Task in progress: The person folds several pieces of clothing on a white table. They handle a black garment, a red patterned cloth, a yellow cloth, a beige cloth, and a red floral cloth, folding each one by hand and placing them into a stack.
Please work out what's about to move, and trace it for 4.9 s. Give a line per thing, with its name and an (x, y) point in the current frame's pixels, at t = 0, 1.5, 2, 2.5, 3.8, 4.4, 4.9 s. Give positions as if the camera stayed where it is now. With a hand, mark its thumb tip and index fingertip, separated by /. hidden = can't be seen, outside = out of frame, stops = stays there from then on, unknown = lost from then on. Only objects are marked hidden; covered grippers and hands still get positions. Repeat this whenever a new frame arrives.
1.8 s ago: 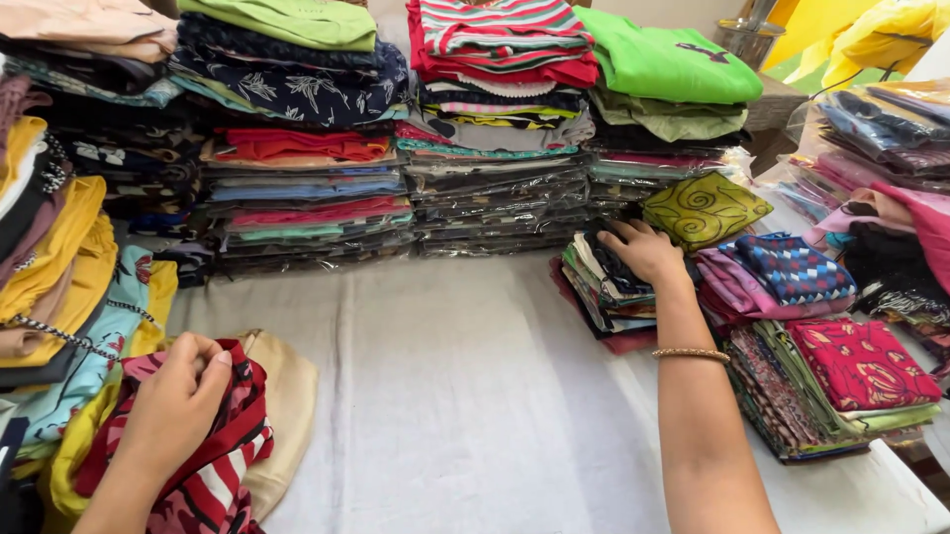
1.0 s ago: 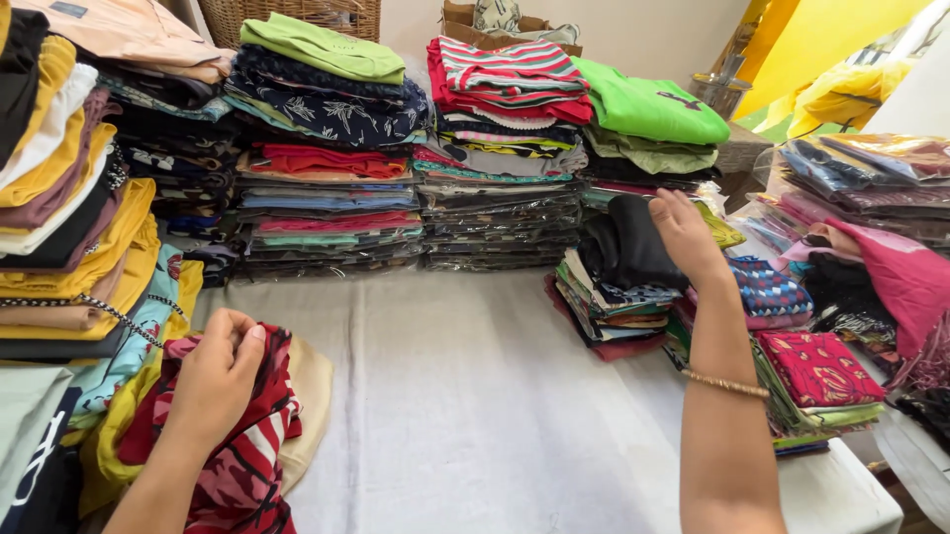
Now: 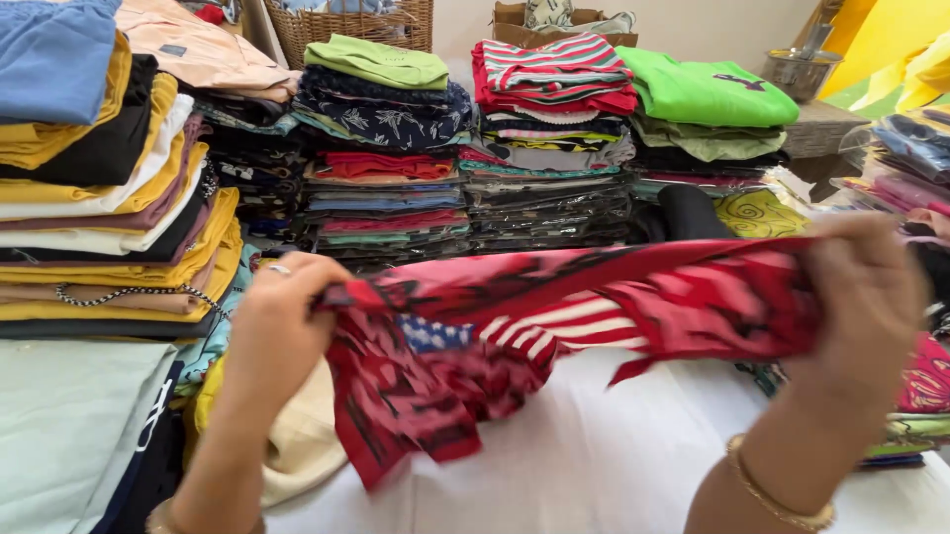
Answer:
red camouflage bandana with US flag: (512, 334) (447, 383) (482, 340) (462, 319) (446, 356) (459, 472) (464, 458)
left hand: (333, 303)/(349, 275) (374, 381)/(374, 348) (400, 326)/(393, 313) (270, 265)/(262, 253) (85, 414)/(95, 405) (220, 428)/(212, 408) (305, 364)/(301, 359)
right hand: (803, 248)/(796, 247) (533, 470)/(494, 445) (602, 347)/(598, 332) (587, 389)/(583, 378) (790, 406)/(781, 395) (731, 447)/(723, 440) (617, 373)/(616, 366)

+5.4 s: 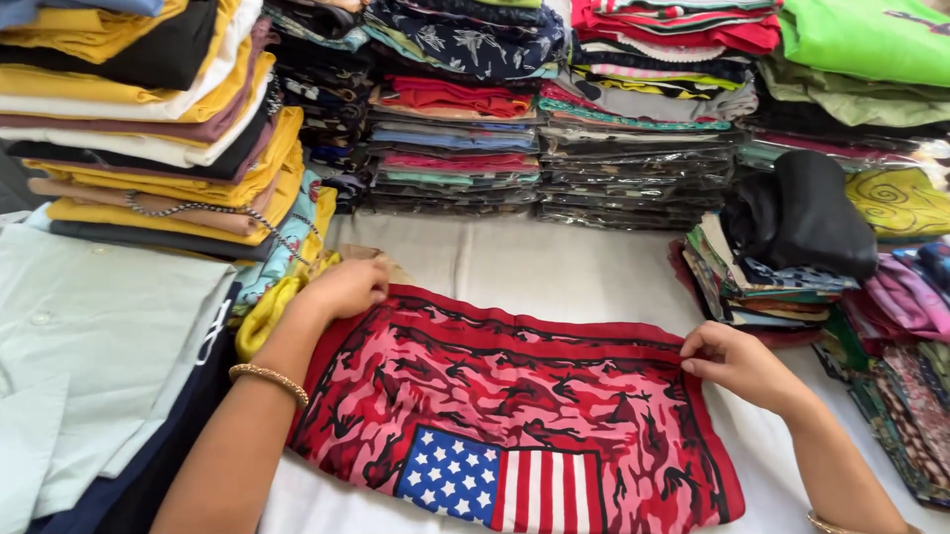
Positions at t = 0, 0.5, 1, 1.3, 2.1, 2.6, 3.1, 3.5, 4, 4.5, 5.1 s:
red camouflage bandana with US flag: (517, 415) (532, 385) (521, 344) (524, 344) (526, 332) (528, 270) (505, 362) (515, 350) (524, 327) (555, 308) (551, 254)
left hand: (384, 294)/(383, 289) (366, 272)/(371, 268) (326, 240)/(322, 230) (302, 230)/(285, 219) (332, 210)/(337, 188) (301, 211)/(308, 201) (333, 336)/(335, 331) (388, 283)/(388, 280) (349, 278)/(352, 278) (324, 258)/(319, 250) (339, 232)/(351, 226)
right hand: (687, 365)/(687, 358) (756, 336)/(757, 330) (785, 317)/(790, 310) (847, 332)/(855, 329) (781, 287)/(794, 260) (797, 295)/(802, 286) (717, 400)/(709, 396) (674, 339)/(676, 326) (726, 324)/(721, 316) (800, 297)/(815, 294) (771, 291)/(766, 279)

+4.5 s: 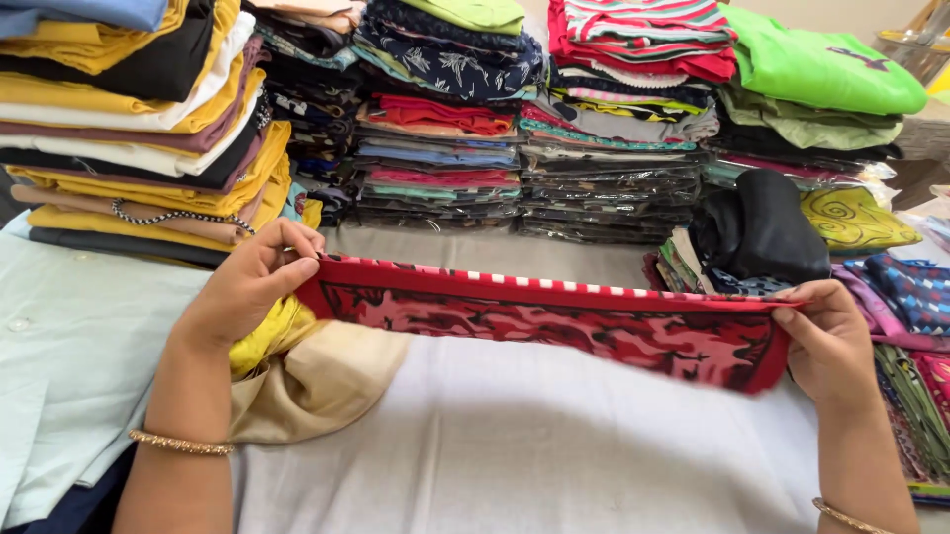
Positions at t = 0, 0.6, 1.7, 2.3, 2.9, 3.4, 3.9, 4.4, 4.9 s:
red camouflage bandana with US flag: (546, 319) (541, 266) (448, 344) (436, 349) (496, 337) (507, 338) (510, 340) (586, 272) (835, 194)
left hand: (319, 269)/(314, 261) (333, 243)/(345, 238) (352, 355)/(369, 351) (343, 316)/(348, 303) (366, 329)/(367, 313) (377, 336)/(377, 313) (391, 353)/(395, 327) (394, 347)/(400, 330) (316, 285)/(324, 279)
right hand: (776, 309)/(789, 306) (749, 303)/(744, 291) (442, 348)/(417, 345) (449, 316)/(422, 293) (560, 317)/(569, 301) (517, 294)/(528, 270) (554, 308)/(562, 309) (610, 266)/(609, 255) (848, 231)/(858, 203)

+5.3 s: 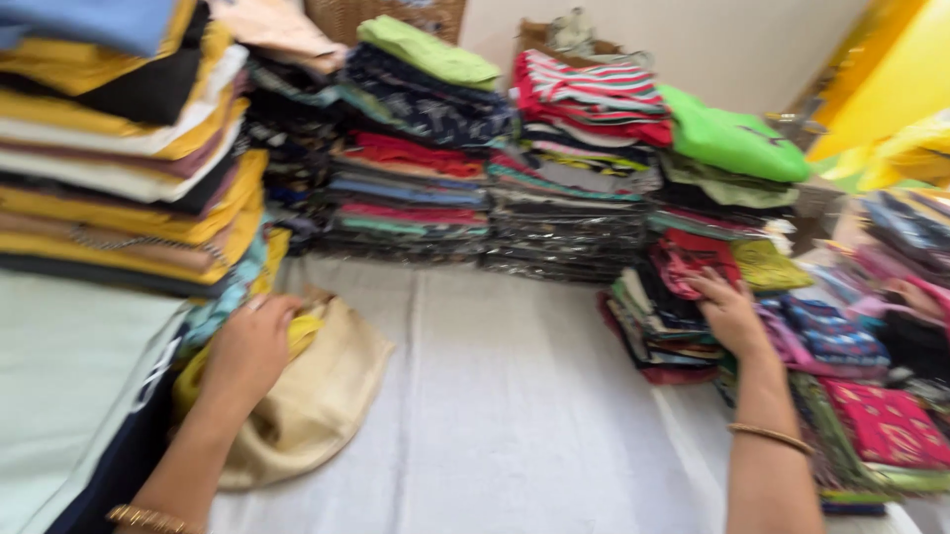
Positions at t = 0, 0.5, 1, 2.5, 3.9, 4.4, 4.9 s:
red camouflage bandana with US flag: (695, 263) (714, 267) stops
yellow sheer cloth: (245, 353) (233, 358) (449, 313) (510, 447) (423, 397) (426, 399) (454, 366)
left hand: (288, 314)/(296, 306) (300, 343)/(291, 333) (551, 299)/(560, 280) (450, 391)/(450, 369) (485, 364)/(491, 339) (470, 356)/(476, 343) (455, 319)/(457, 311)
right hand: (701, 303)/(688, 281) (711, 246)/(726, 213) (545, 303)/(538, 251) (602, 310)/(589, 275) (537, 345)/(531, 346) (514, 361)/(506, 337) (565, 321)/(560, 311)

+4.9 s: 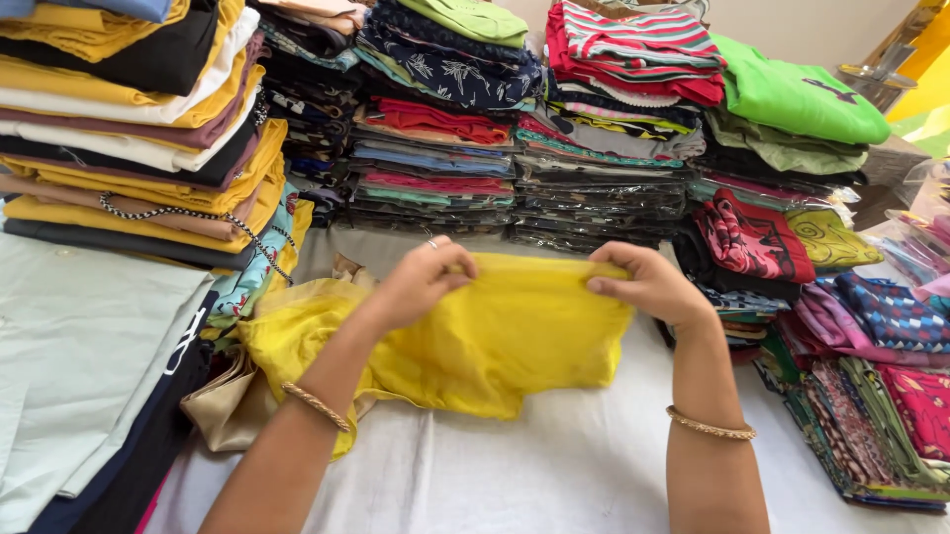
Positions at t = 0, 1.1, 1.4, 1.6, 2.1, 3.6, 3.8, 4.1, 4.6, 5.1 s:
yellow sheer cloth: (468, 334) (500, 315) (572, 315) (608, 322) (587, 306) (511, 375) (512, 375) (587, 343) (580, 296) (550, 343)
left hand: (471, 287)/(473, 279) (405, 293)/(406, 280) (375, 289)/(376, 280) (343, 272)/(344, 265) (291, 215)/(292, 184) (501, 282)/(522, 285) (506, 292)/(528, 290) (495, 377)/(495, 377) (428, 268)/(428, 255) (417, 292)/(403, 270)
right hand: (585, 292)/(581, 282) (878, 251)/(885, 239) unknown

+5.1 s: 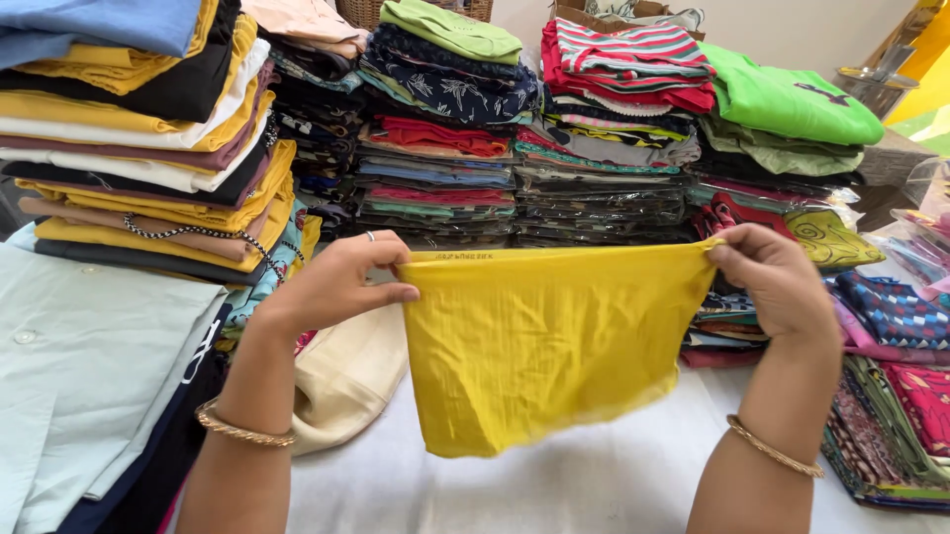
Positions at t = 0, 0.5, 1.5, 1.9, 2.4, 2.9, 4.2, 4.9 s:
yellow sheer cloth: (546, 341) (553, 253) (531, 333) (531, 333) (540, 322) (532, 353) (478, 337) (510, 340)
left hand: (418, 295)/(405, 275) (417, 260)/(419, 226) (439, 305)/(427, 301) (449, 318)/(445, 290) (430, 310)/(444, 309) (433, 367)/(448, 351) (413, 316)/(419, 303) (413, 317)/(420, 303)
right hand: (717, 246)/(714, 239) (693, 243)/(689, 239) (623, 322)/(626, 322) (604, 332)/(618, 317) (651, 329)/(642, 310) (648, 364)/(634, 360) (520, 334)/(530, 323) (505, 313)/(517, 305)

